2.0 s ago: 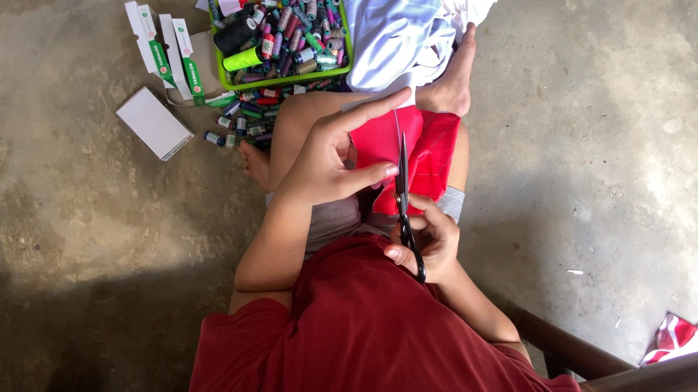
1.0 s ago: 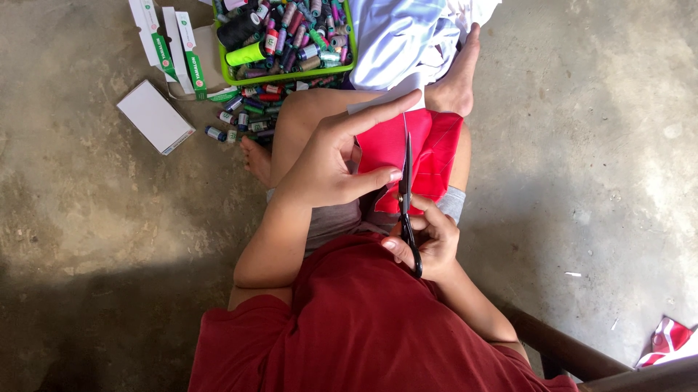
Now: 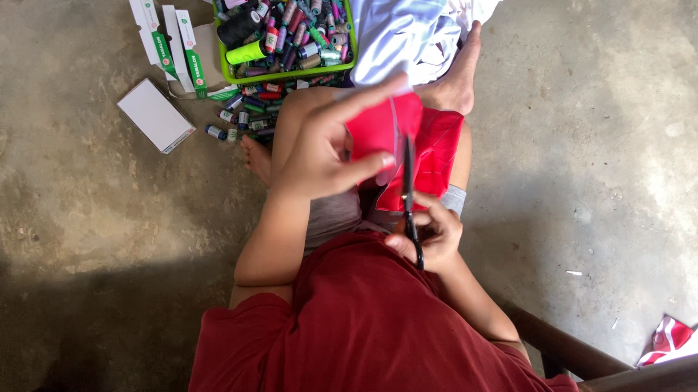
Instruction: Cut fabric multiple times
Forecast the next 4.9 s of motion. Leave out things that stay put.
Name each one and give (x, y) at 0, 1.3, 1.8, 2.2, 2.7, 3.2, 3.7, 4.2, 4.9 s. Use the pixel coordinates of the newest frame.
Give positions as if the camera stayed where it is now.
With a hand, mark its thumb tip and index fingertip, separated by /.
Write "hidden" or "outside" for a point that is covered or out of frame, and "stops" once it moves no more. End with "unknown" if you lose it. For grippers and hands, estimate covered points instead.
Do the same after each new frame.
black scissors: (408, 199) (432, 167) (405, 114) (421, 114) (445, 131) (440, 124) (471, 133) (460, 143) (451, 177)
red fabric with white border: (419, 147) (412, 154) (399, 157) (409, 153) (409, 153) (413, 156) (414, 158) (415, 161) (418, 155)
left hand: (395, 158)/(403, 86) (357, 173)/(356, 168) (424, 238)/(414, 222) (434, 224)/(421, 211) (333, 120)/(353, 123) (377, 159)/(377, 162) (363, 148)/(367, 156) (363, 156)/(342, 122) (402, 120)/(407, 83)
right hand: (388, 240)/(408, 194) (423, 187)/(426, 161) (398, 144)/(404, 118) (413, 139)/(419, 114) (420, 162)/(436, 130) (417, 162)/(436, 127) (447, 170)/(469, 139) (445, 179)/(458, 147) (432, 207)/(444, 171)

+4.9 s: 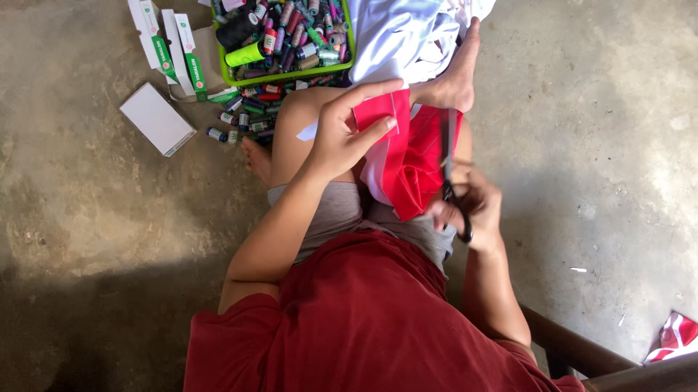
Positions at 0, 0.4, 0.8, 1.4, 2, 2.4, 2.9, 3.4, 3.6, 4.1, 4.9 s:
black scissors: (448, 176) (416, 197) (409, 201) (408, 200) (406, 199) (404, 198) (433, 162) (406, 162) (439, 142) (422, 192) (404, 198)
red fabric with white border: (409, 155) (415, 150) (408, 151) (409, 153) (405, 154) (401, 156) (391, 154) (404, 159) (396, 165) stops
left hand: (397, 120)/(400, 83) (398, 139)/(408, 89) (394, 170)/(406, 100) (393, 170)/(403, 100) (383, 151)/(391, 96) (376, 138)/(382, 91) (363, 111)/(366, 83) (353, 150)/(363, 144) (369, 132)/(394, 129) (385, 129)/(393, 89) (374, 137)/(387, 88)
right hand: (429, 206)/(441, 170) (412, 243)/(413, 190) (393, 243)/(405, 191) (392, 238)/(405, 189) (389, 235)/(403, 191) (388, 233)/(403, 192) (398, 194)/(439, 157) (400, 187)/(405, 160) (416, 169)/(449, 123) (423, 245)/(415, 180) (409, 249)/(403, 193)

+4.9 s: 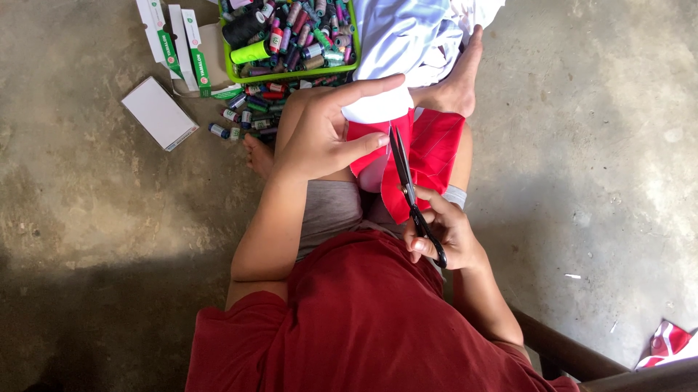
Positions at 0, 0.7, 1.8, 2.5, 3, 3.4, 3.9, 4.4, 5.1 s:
black scissors: (409, 194) (407, 189) (398, 193) (387, 184) (383, 184) (385, 187) (380, 186) (376, 181) (371, 173)
left hand: (384, 131)/(399, 83) (400, 155)/(412, 96) (387, 138)/(396, 87) (363, 122)/(365, 103) (355, 116)/(359, 93) (356, 122)/(366, 94) (365, 136)/(365, 118) (369, 148)/(371, 128) (355, 146)/(361, 142)
right hand: (413, 243)/(408, 189) (404, 244)/(407, 185) (389, 237)/(400, 186) (390, 222)/(386, 183) (384, 225)/(383, 183) (388, 226)/(380, 186) (377, 229)/(373, 179) (367, 225)/(368, 178) (371, 192)/(374, 176)

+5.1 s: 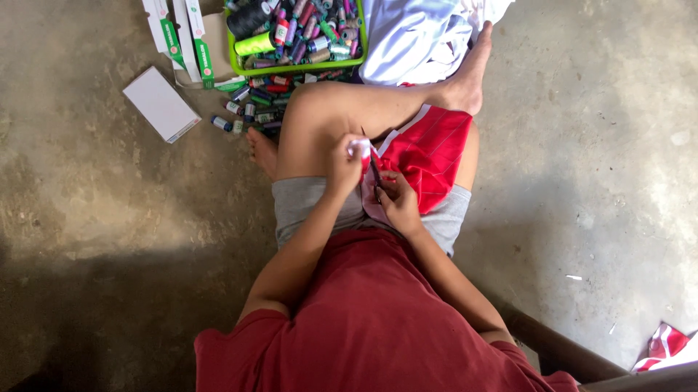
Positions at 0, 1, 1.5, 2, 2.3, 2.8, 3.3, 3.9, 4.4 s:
black scissors: (375, 171) (415, 160) hidden hidden hidden hidden (389, 35) stops
red fabric with white border: (423, 156) (403, 165) (411, 38) (439, 6) outside (360, 34) (368, 21) stops
narrow red and white fabric strip: hidden (366, 224) (349, 188) (285, 130) (273, 105) outside (274, 54) (311, 82) (293, 52)
left hand: (360, 144)/(366, 139) (372, 226)/(378, 227) (364, 177)/(370, 160) (273, 90)/(281, 75) (265, 54)/(260, 42) outside (176, 5)/outside (296, 91)/(298, 74) (264, 50)/(275, 39)
right hand: (375, 190)/(378, 175) (409, 174)/(410, 151) outside outside outside (374, 81)/(379, 72) (340, 111)/(325, 78) (327, 86)/(315, 47) (293, 47)/(287, 49)

